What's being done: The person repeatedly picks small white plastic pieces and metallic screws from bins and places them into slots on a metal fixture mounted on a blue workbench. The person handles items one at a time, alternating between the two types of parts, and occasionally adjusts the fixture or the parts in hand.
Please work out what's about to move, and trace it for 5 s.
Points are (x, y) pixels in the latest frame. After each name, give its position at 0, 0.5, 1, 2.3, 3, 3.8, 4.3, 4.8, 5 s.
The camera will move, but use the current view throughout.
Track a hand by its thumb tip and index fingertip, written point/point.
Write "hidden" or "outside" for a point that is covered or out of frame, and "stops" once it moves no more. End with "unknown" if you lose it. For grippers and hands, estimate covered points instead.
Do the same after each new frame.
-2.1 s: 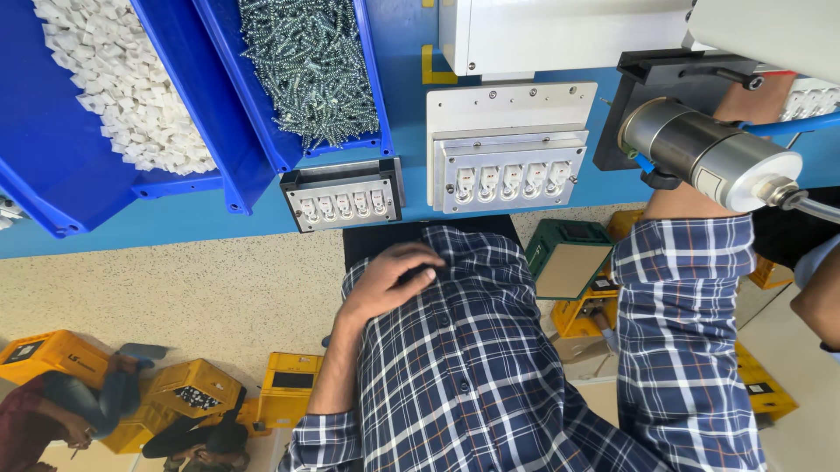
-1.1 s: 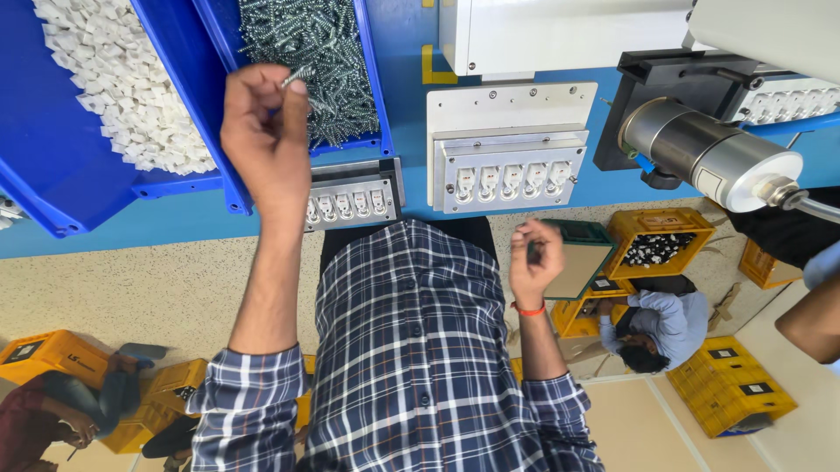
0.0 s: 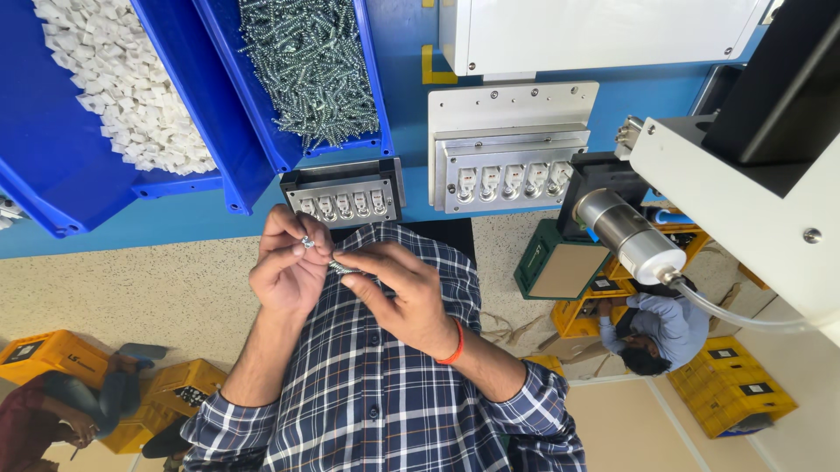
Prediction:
bunch of metal screws: (308, 243) (323, 235) (343, 245) (321, 233) (306, 227) (315, 229) (335, 233) (313, 233) (317, 234)
left hand: (299, 245)/(295, 233) (317, 238)/(330, 228) (346, 255)/(353, 234) (325, 231)/(331, 232) (304, 232)/(309, 234) (316, 234)/(324, 232) (334, 239)/(341, 236) (319, 239)/(317, 234) (323, 241)/(321, 235)
right hand: (346, 280)/(342, 256) (360, 258)/(355, 245) (356, 252)/(356, 237) (361, 256)/(366, 250) (378, 212)/(379, 204) (371, 219)/(371, 205) (351, 254)/(350, 245) (369, 216)/(366, 207) (361, 216)/(365, 210)

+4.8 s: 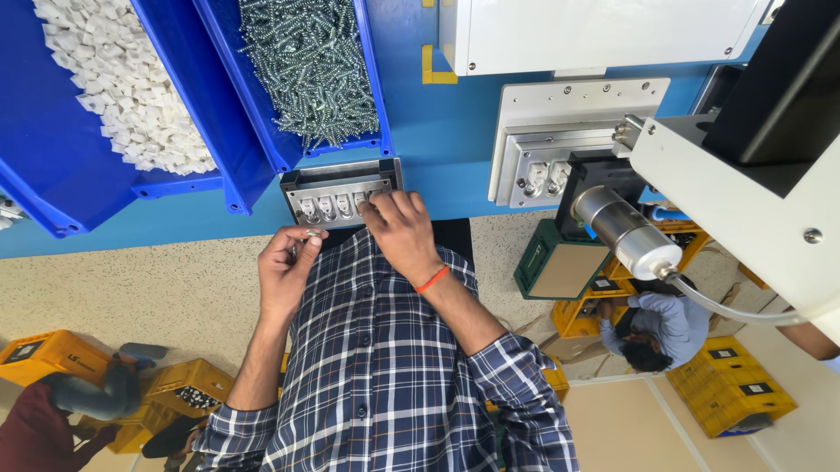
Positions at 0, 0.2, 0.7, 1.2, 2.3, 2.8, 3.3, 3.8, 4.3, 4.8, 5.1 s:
bunch of metal screws: (312, 233) (316, 235) (323, 237) (302, 236) (309, 230) (290, 244) (290, 240) (297, 260) (263, 247) hidden hidden
left hand: (318, 239)/(317, 234) (322, 242)/(321, 236) (326, 244)/(328, 238) (310, 238)/(311, 233) (317, 238)/(315, 225) (296, 252)/(289, 232) (301, 255)/(285, 227) (310, 266)/(316, 251) (263, 246)/(262, 239) (287, 219)/(281, 197) (205, 124)/(144, 73)
right hand: (369, 217)/(365, 207) (361, 216)/(365, 211) (339, 252)/(334, 238) (352, 219)/(348, 207) (334, 240)/(330, 227) (326, 228)/(323, 214) (308, 260)/(301, 250) (321, 265)/(312, 257) (316, 232)/(310, 222) (315, 232)/(304, 217) (351, 250)/(351, 235)

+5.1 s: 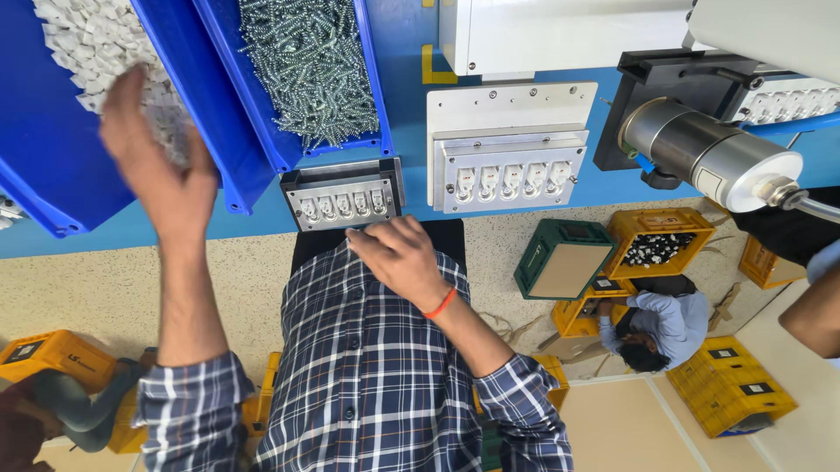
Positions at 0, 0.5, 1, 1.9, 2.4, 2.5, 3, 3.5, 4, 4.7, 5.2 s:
handful of white plastic pieces: hidden (136, 123) (136, 135) (288, 280) (303, 268) (297, 264) (302, 255) (298, 253) (313, 247) (323, 242) (311, 247)
left hand: (206, 123)/(144, 72) (93, 87)/(127, 93) (111, 124)/(133, 125) (286, 272)/(302, 246) (298, 251)/(308, 245) (299, 249)/(308, 245) (301, 246)/(315, 240) (307, 249)/(313, 243) (318, 248)/(323, 234) (318, 233)/(333, 223) (305, 240)/(316, 233)
right hand: (351, 250)/(351, 235) (368, 255)/(369, 243) (360, 264)/(361, 247) (312, 293)/(296, 273) (363, 243)/(361, 234) (374, 231)/(375, 220) (381, 211)/(378, 199) (377, 208)/(377, 199) (377, 203)/(377, 196) (371, 213)/(367, 204) (361, 211)/(359, 204)

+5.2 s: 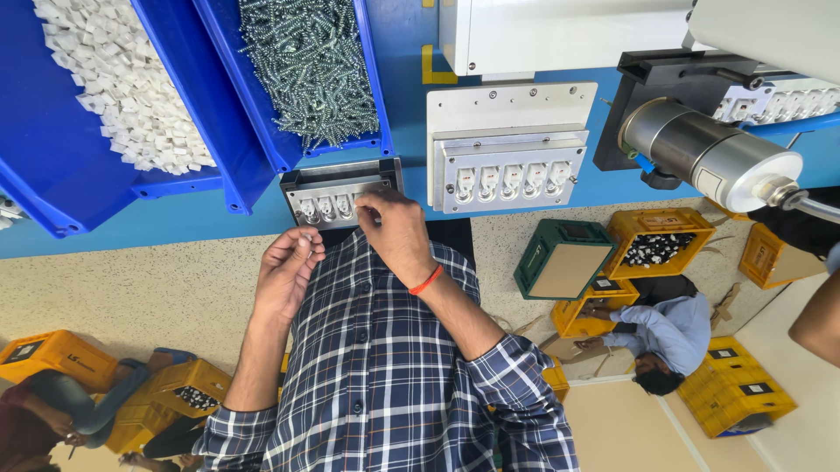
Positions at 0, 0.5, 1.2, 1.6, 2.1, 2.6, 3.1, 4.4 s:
handful of white plastic pieces: (310, 245) (304, 246) (314, 246) (298, 246) (292, 245) (300, 250) (305, 251) (280, 242)
left hand: (304, 238)/(315, 231) (310, 246)/(310, 233) (309, 241)/(321, 222) (294, 235)/(302, 223) (287, 237)/(297, 218) (292, 241)/(306, 220) (297, 240)/(310, 228) (283, 244)/(284, 231)
right hand: (359, 209)/(358, 203) (363, 200)/(358, 202) (336, 231)/(328, 222) (343, 209)/(340, 201) (343, 203)/(340, 204) (303, 247)/(296, 229) (315, 236)/(308, 227) (324, 206)/(321, 204)

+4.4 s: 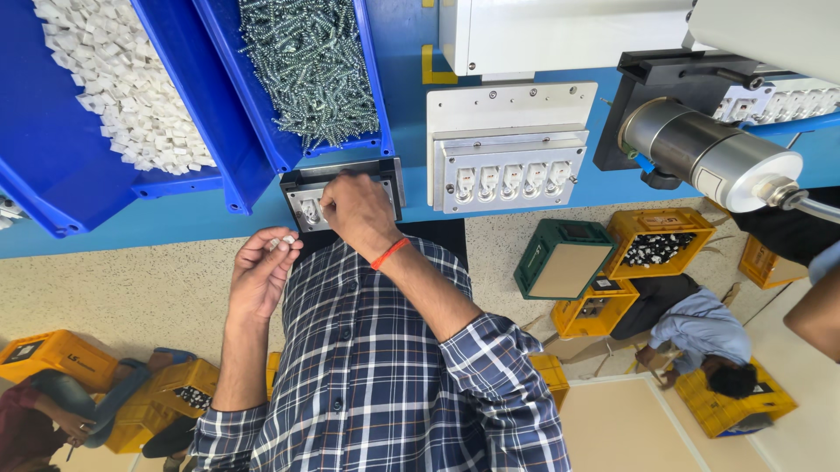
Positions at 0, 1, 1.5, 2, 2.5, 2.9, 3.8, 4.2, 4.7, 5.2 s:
five-slot metal fixture plate: (328, 205) (328, 205) (328, 205) (328, 205) (328, 205) (328, 205) (338, 208) (527, 217) hidden hidden
five-slot metal fixture plate: (512, 180) (512, 180) (512, 180) (512, 180) (512, 180) (512, 180) (512, 180) (512, 180) (529, 183) (536, 188)
five-slot metal fixture plate: (744, 104) (744, 104) (744, 104) (744, 104) (744, 104) (744, 104) (744, 104) (744, 104) (744, 104) (634, 143)
handful of white plastic pieces: (281, 243) (143, 170) hidden hidden hidden hidden hidden hidden hidden hidden
white plastic switch assemblies: hidden hidden hidden (262, 228) (311, 222) (268, 248) hidden hidden hidden hidden
left hand: (284, 244)/(285, 231) (163, 214)/(118, 157) (271, 231)/(266, 215) (287, 245)/(272, 216) (328, 230)/(317, 213) (250, 235)/(286, 217) outside (326, 247)/(313, 254) (511, 181)/(529, 143) (511, 188)/(529, 153)
right hand: (325, 207)/(322, 204) (306, 215)/(300, 211) (313, 204)/(309, 204) (350, 227)/(348, 203) (384, 212)/(379, 197) (288, 274)/(273, 256) (344, 205)/(328, 174) (518, 217)/(535, 198) (675, 189)/(696, 168) (700, 137)/(715, 117)

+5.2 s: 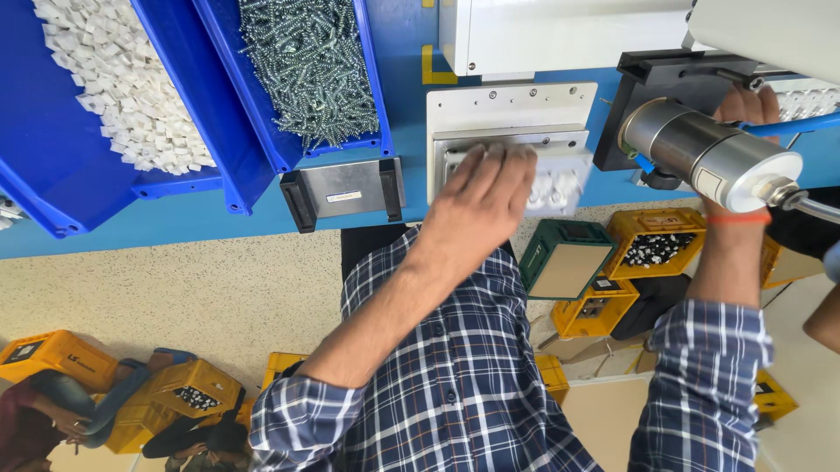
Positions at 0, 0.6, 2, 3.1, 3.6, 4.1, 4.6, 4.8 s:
five-slot metal fixture plate: (532, 184) (334, 234) (348, 203) stops
five-slot metal fixture plate: (635, 136) (496, 185) (512, 177) stops
bunch of metal screws: hidden hidden hidden hidden (310, 76) (292, 92) (284, 95) (283, 102)
left hand: (506, 183)/(523, 148) (335, 252)/(322, 214) (335, 216)/(336, 181) (348, 77)/(339, 38) (313, 87)/(297, 69) (259, 85)/(286, 65) (276, 91)/(289, 71) (275, 97)/(289, 85)
right hand: (696, 133)/(711, 112) (508, 206)/(499, 148) (759, 55)/(796, 26) (636, 181)/(639, 183) (541, 245)/(546, 237) (507, 252)/(511, 245) (466, 260)/(467, 256) (451, 263)/(453, 258)

